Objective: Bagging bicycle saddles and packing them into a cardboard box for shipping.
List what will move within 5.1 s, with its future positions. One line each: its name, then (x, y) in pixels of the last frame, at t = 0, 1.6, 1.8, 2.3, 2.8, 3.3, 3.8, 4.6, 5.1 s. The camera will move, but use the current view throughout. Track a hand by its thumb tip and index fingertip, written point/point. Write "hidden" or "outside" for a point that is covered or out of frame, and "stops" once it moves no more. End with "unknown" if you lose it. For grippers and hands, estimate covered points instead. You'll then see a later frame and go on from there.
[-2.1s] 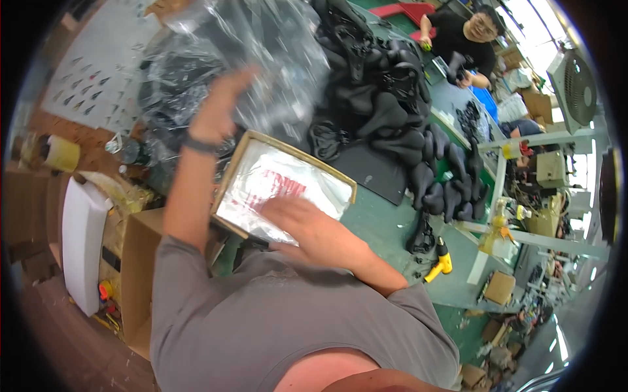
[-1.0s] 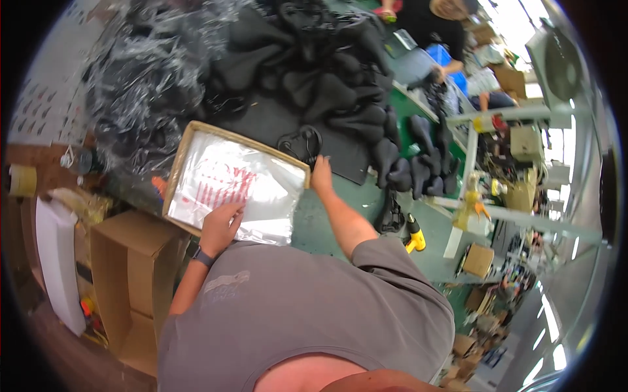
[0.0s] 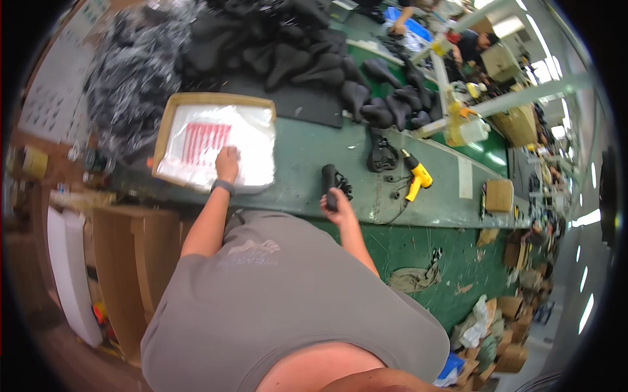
black bicycle saddle: (334, 184) (124, 50) hidden hidden hidden hidden hidden hidden hidden
clear plastic bag: (218, 145) (135, 52) hidden hidden hidden hidden hidden hidden hidden
black bicycle saddle: (382, 153) (382, 153) (382, 153) (386, 150) (371, 152) (383, 105) (388, 103) stops
black bicycle saddle: (322, 71) (322, 71) (322, 71) (322, 71) (322, 71) (322, 71) (320, 71) (333, 170) (318, 192)
clear plastic bag: hidden hidden hidden (222, 145) (222, 145) (218, 154) (217, 152) (217, 134) (202, 131)
left hand: (232, 147)/(235, 150) (135, 56)/(134, 56) (178, 86)/(165, 72) (240, 175)/(236, 147) (232, 180)/(218, 155) (231, 182)/(212, 162) (233, 180)/(213, 158) (191, 147)/(205, 136) (171, 133)/(163, 121)
right hand: (332, 188)/(326, 194) (227, 152)/(228, 139) (263, 194)/(269, 183) (375, 160)/(393, 159) (366, 145)/(379, 148) (389, 98)/(397, 106) (303, 73)/(302, 91) (329, 202)/(334, 201) (327, 218)/(330, 217)

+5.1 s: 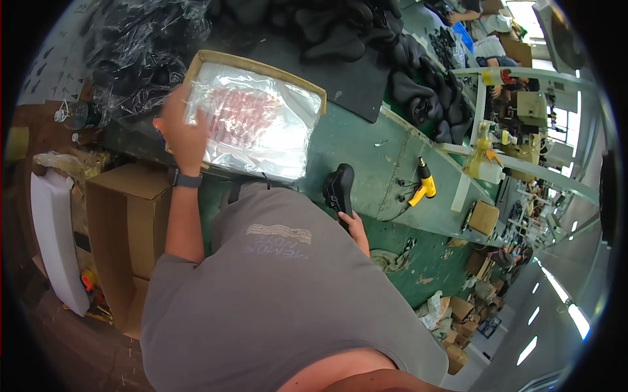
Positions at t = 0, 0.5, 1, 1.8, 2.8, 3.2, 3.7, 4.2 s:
black bicycle saddle: (339, 189) (342, 181) (336, 182) (332, 171) (274, 135) (355, 133) (306, 34) (157, 69)
clear plastic bag: (245, 122) (254, 126) (252, 127) (252, 127) (220, 134) (250, 138) (305, 41) (158, 72)
left hand: (197, 112)/(187, 94) (256, 95)/(258, 96) (246, 64)/(239, 60) (212, 110)/(199, 101) (283, 172)/(285, 172) (203, 102)/(213, 103) (259, 86)/(256, 82) (147, 97)/(132, 89)
right hand: (340, 213)/(341, 210) (345, 199)/(332, 202) (336, 203)/(324, 205) (332, 194)/(333, 194) (304, 182)/(289, 158) (342, 199)/(329, 158) (294, 108)/(311, 79) (310, 57)/(306, 51)

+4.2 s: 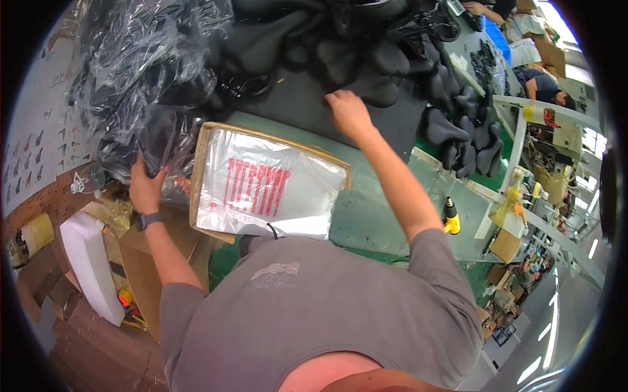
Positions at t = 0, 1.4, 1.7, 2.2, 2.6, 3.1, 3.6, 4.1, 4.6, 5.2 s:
black bicycle saddle: (165, 137) (145, 203) (145, 203) (145, 203) hidden hidden hidden hidden hidden hidden
clear plastic bag: (167, 137) (146, 198) (146, 198) (146, 198) hidden hidden hidden hidden hidden hidden
black bicycle saddle: (373, 90) (359, 221) (305, 201) (308, 182) (143, 135) (147, 138) (147, 138) hidden hidden hidden
clear plastic bag: (267, 188) (270, 179) (265, 206) (297, 201) (148, 134) (148, 141) (148, 141) hidden hidden hidden
black bicycle saddle: (245, 86) (245, 86) (245, 86) (245, 86) (245, 86) (231, 96) (374, 166) (348, 214) (351, 206) (327, 195)
clear plastic bag: hidden hidden hidden hidden (270, 185) (270, 185) (270, 185) (270, 185) (268, 179) (266, 173)
left hand: (162, 168)/(144, 158) (311, 186)/(309, 184) (279, 206)/(282, 201) (253, 259)/(246, 229) (158, 159)/(142, 156) (215, 161)/(182, 155) (213, 161)/(178, 154) (277, 184)/(265, 172) (320, 195)/(313, 193) (283, 182)/(284, 182)
right hand: (334, 107)/(330, 99) (351, 236)/(349, 234) (316, 229)/(331, 200) (300, 239)/(305, 214) (276, 166)/(270, 140) (245, 113)/(243, 92) (381, 158)/(380, 154) (358, 231)/(361, 230) (347, 235)/(369, 221) (326, 235)/(345, 214)

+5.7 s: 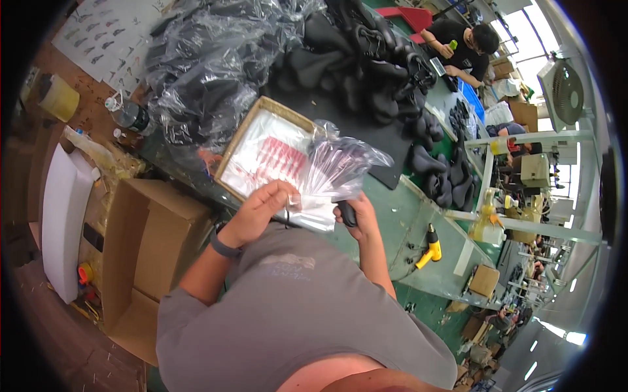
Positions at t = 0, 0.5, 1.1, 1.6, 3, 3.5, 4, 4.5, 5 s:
black bicycle saddle: (339, 174) outside hidden hidden hidden hidden hidden hidden hidden
clear plastic bag: (332, 171) (269, 11) hidden hidden hidden hidden hidden hidden hidden
black bicycle saddle: hidden (426, 65) (418, 78) (374, 205) (331, 190) (333, 155) outside outside outside
clear plastic bag: hidden (289, 169) (289, 169) (287, 169) (331, 181) (326, 157) outside (222, 2) (222, 2)
left hand: (290, 194)/(298, 203) (247, 19)/(249, 13) (327, 195)/(328, 192) (326, 188)/(324, 185) (304, 224)/(308, 223) (346, 213)/(336, 172) (233, 11)/(226, 6) (263, 137)/(268, 115) (263, 128)/(264, 125)
right hand: (343, 195)/(344, 183) (341, 157)/(342, 143) (397, 90)/(417, 98) (358, 227)/(363, 225) (329, 220)/(340, 199) (349, 216)/(348, 199) (343, 191)/(347, 181) (343, 77)/(352, 81) (331, 71)/(330, 76)

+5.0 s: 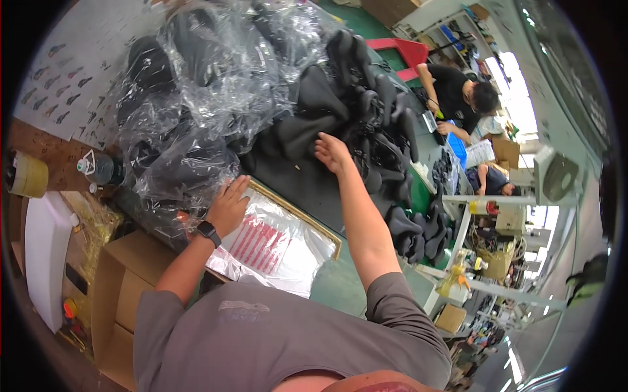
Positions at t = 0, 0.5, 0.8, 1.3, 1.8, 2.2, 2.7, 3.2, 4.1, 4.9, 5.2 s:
black bicycle saddle: (302, 135) (289, 136) (305, 142) (356, 234) (323, 321) (320, 326) (291, 278) (304, 238) (210, 38) (210, 38) hidden
clear plastic bag: (275, 245) (275, 245) (275, 245) (275, 245) (268, 238) (266, 238) (273, 265) (297, 242) (214, 45) (214, 45) hidden
black bicycle saddle: hidden hidden hidden hidden hidden hidden hidden hidden hidden (332, 171) (344, 249)
left hand: (246, 205)/(247, 201) (243, 206)/(242, 202) (245, 206)/(244, 203) (246, 201)/(243, 199) (308, 266)/(302, 258) (295, 251)/(294, 249) (293, 277)/(294, 270) (281, 313)/(269, 277) (187, 152)/(189, 145) (253, 244)/(258, 238) (296, 272)/(297, 265)
right hand: (324, 134)/(322, 136) (314, 121)/(317, 125) (317, 121)/(328, 126) (369, 245)/(375, 246) (316, 329)/(332, 324) (315, 322)/(311, 322) (299, 292)/(315, 269) (300, 287)/(300, 270) (320, 209)/(327, 197) (341, 204)/(360, 189) (325, 281)/(328, 281)

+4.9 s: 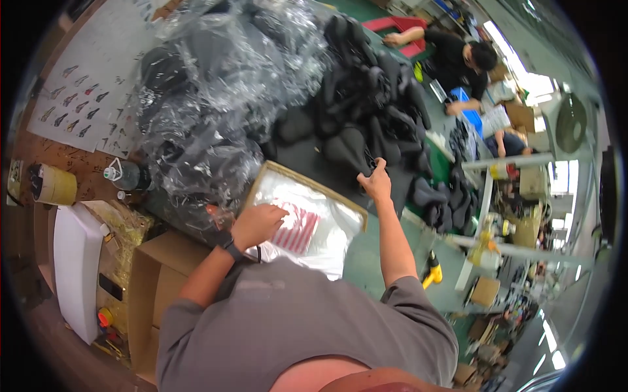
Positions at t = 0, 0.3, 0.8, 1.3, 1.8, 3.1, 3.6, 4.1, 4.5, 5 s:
black bicycle saddle: (348, 149) (371, 225) (358, 274) (353, 233) (343, 230) (307, 151) (307, 151) hidden hidden hidden
clear plastic bag: (304, 225) (304, 225) (292, 218) (288, 215) (342, 248) (302, 146) stops
black bicycle saddle: (369, 143) (369, 143) (369, 143) (369, 143) (369, 143) (380, 229) (353, 282) (339, 236) (339, 234) (365, 239)
clear plastic bag: hidden hidden hidden hidden hidden (299, 226) (297, 223) (293, 220) (335, 269) (317, 254)
left hand: (281, 222)/(285, 216) (326, 248)/(327, 242) (334, 240)/(328, 239) (311, 227)/(310, 229) (314, 289)/(319, 295) (299, 248)/(309, 227) (336, 239)/(331, 237) (310, 232)/(312, 232) (346, 301)/(344, 300) (317, 214)/(327, 218)
right hand: (362, 178)/(378, 161) (357, 259)/(360, 259) (344, 293)/(366, 289) (346, 278)/(356, 262) (346, 268)/(347, 255) (386, 210)/(395, 198) (351, 291)/(344, 296) (340, 274)/(353, 252) (339, 266)/(347, 243) (352, 288)/(343, 263)

